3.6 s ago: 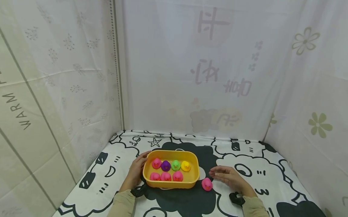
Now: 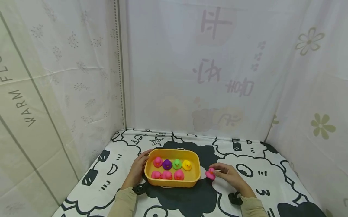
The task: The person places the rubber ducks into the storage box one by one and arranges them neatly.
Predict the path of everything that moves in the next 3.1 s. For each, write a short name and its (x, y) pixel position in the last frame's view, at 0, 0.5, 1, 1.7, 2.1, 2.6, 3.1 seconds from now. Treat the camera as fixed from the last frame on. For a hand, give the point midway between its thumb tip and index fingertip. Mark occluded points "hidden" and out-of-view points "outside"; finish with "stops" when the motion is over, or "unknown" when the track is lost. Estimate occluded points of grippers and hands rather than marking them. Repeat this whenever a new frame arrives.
pink rubber duck: (210, 174) (209, 167) (198, 164) (189, 174) stops
right hand: (208, 171) (206, 165) (194, 162) (184, 172) (183, 176) stops

